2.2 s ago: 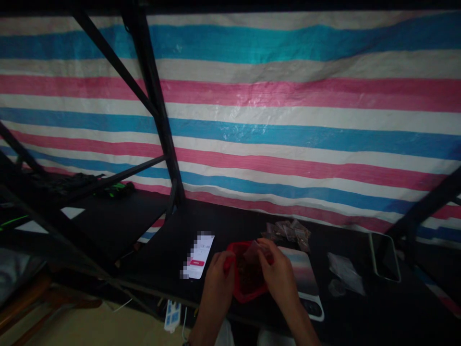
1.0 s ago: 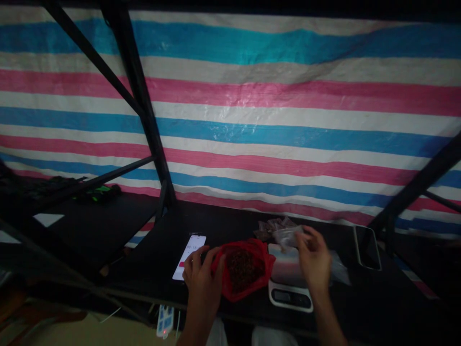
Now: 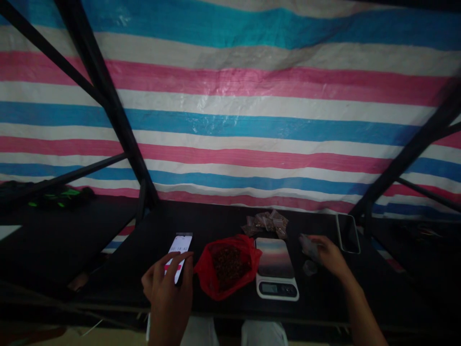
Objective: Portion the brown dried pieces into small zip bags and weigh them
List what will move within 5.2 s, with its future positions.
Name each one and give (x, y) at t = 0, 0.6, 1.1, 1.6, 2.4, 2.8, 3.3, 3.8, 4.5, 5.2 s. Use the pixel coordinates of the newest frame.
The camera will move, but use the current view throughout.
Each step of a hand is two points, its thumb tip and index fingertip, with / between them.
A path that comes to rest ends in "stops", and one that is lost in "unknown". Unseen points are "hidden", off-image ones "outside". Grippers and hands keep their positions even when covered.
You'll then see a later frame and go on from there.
small clear zip bag: (312, 243) (315, 246) (274, 229) (224, 253) (215, 244) (219, 244) (226, 249) (229, 248) (306, 224) hidden
left hand: (185, 260)/(188, 254) (190, 257)/(193, 253) (210, 255)/(213, 250) (216, 251)/(224, 251) (207, 247)/(213, 246) (211, 247)/(218, 244) (216, 248)/(225, 248) (218, 249)/(226, 250) (199, 248)/(205, 244) (196, 261)/(204, 255)

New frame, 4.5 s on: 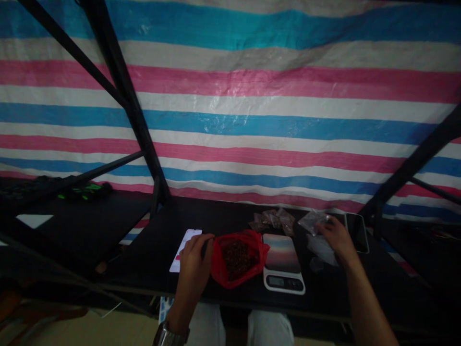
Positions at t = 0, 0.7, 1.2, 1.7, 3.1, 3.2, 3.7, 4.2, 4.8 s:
small clear zip bag: hidden (281, 221) (259, 247) (240, 254) (243, 238) (243, 238) (241, 241) (261, 224) (310, 238)
left hand: (210, 241)/(215, 237) (207, 251)/(214, 247) (258, 255)/(256, 246) (239, 253)/(239, 259) (218, 236)/(217, 228) (220, 238)/(216, 229) (228, 245)/(227, 235) (220, 239)/(226, 236) (201, 242)/(205, 241)
right hand: (311, 221)/(313, 217) (278, 217)/(280, 213) (262, 235)/(266, 241) (234, 252)/(243, 256) (239, 240)/(234, 226) (238, 241)/(233, 227) (239, 245)/(233, 224) (269, 222)/(269, 213) (305, 234)/(306, 228)

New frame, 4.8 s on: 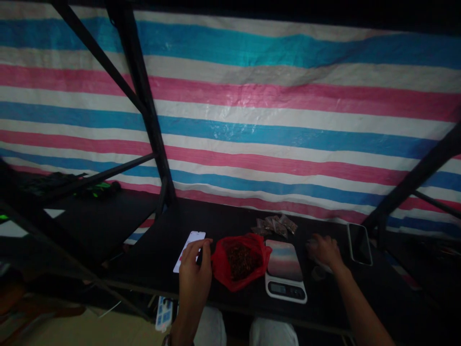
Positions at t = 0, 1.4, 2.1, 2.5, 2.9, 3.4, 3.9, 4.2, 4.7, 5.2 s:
small clear zip bag: hidden (237, 241) (249, 247) (248, 239) (243, 238) (240, 245) (242, 247) (251, 241) (318, 241) (310, 249)
left hand: (207, 243)/(211, 242) (243, 238)/(240, 250) (245, 247)/(243, 258) (238, 244)/(242, 250) (233, 242)/(240, 238) (233, 243)/(241, 245) (235, 242)/(244, 241) (232, 240)/(236, 236) (210, 240)/(216, 236) (205, 240)/(210, 238)
right hand: (308, 241)/(309, 235) (236, 244)/(241, 253) (254, 235)/(252, 244) (256, 232)/(255, 228) (243, 240)/(245, 231) (247, 244)/(237, 234) (247, 242)/(239, 231) (262, 232)/(257, 224) (323, 236)/(321, 228) (315, 243)/(306, 240)

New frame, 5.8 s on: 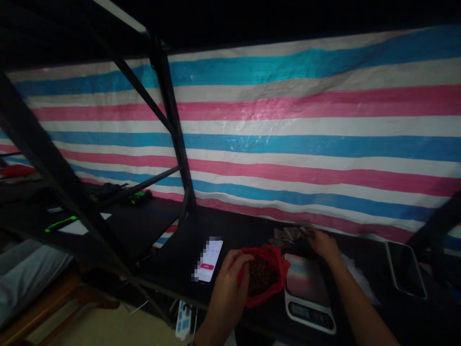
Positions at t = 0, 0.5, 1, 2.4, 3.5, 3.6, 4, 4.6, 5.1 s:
small clear zip bag: (305, 233) (257, 259) (252, 265) (257, 233) (261, 237) (260, 237) (262, 236) (258, 242) (262, 237)
red plastic bag of brown dried pieces: (261, 275) (261, 275) (254, 273) (258, 251) stops
left hand: (245, 264)/(254, 260) (259, 249)/(254, 253) (248, 258)/(245, 261) (261, 234)/(261, 240) (250, 243)/(255, 234) (252, 245)/(256, 231) (257, 236)/(263, 230) stops
right hand: (304, 235)/(302, 231) (268, 270)/(253, 253) (276, 254)/(267, 246) (263, 237)/(257, 236) (268, 236)/(266, 226) (267, 236)/(264, 228) (269, 235)/(261, 230) (263, 239)/(259, 237) (264, 237)/(262, 234)

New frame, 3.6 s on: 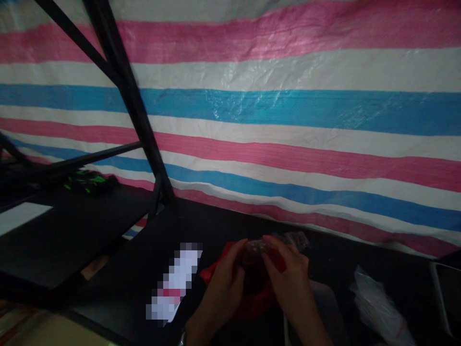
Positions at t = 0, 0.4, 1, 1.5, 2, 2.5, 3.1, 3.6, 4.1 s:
small clear zip bag: (254, 250) (258, 251) (252, 258) (257, 250) (331, 238) (335, 265) (345, 279) stops
red plastic bag of brown dried pieces: (249, 281) (249, 281) (249, 281) (249, 281) (249, 281) (253, 275) (255, 274) (255, 274) (252, 272)
left hand: (242, 263)/(249, 242) (250, 253)/(261, 242) (245, 251)/(254, 243) (249, 254)/(255, 240) (238, 251)/(247, 243) (234, 253)/(243, 249) (239, 253)/(247, 250) (236, 251)/(245, 249) (236, 247)/(244, 245)
right hand: (266, 251)/(262, 237) (269, 252)/(257, 243) (259, 255)/(254, 252) (261, 252)/(258, 246) (339, 239)/(352, 233) (334, 254)/(333, 248) outside/(439, 343) outside (268, 279)/(258, 265)

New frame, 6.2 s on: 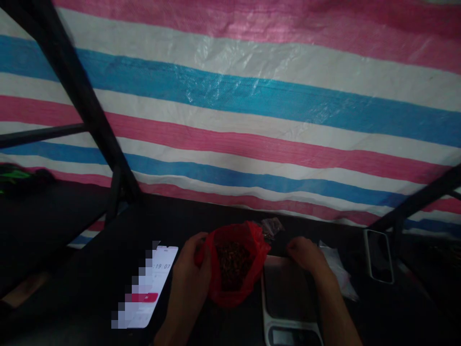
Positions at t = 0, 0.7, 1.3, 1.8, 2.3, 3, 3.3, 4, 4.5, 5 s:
small clear zip bag: (272, 227) (272, 227) (270, 226) (274, 221) (243, 231) (235, 242) (239, 246) (236, 237) (239, 235) (234, 247)
left hand: (209, 243)/(205, 235) (201, 239)/(200, 233) (208, 244)/(210, 238) (226, 268)/(235, 257) (253, 232)/(251, 247) (236, 242)/(235, 254) (234, 246)/(235, 261) (228, 244)/(238, 247) (222, 250)/(233, 235) (223, 241)/(232, 234)
right hand: (290, 249)/(286, 255) (286, 242)/(282, 246) (274, 217)/(270, 219) (277, 216)/(273, 220) (249, 238)/(240, 243) (237, 251)/(231, 257) (242, 242)/(242, 249) (249, 234)/(239, 248) (241, 234)/(241, 236) (246, 254)/(239, 244)

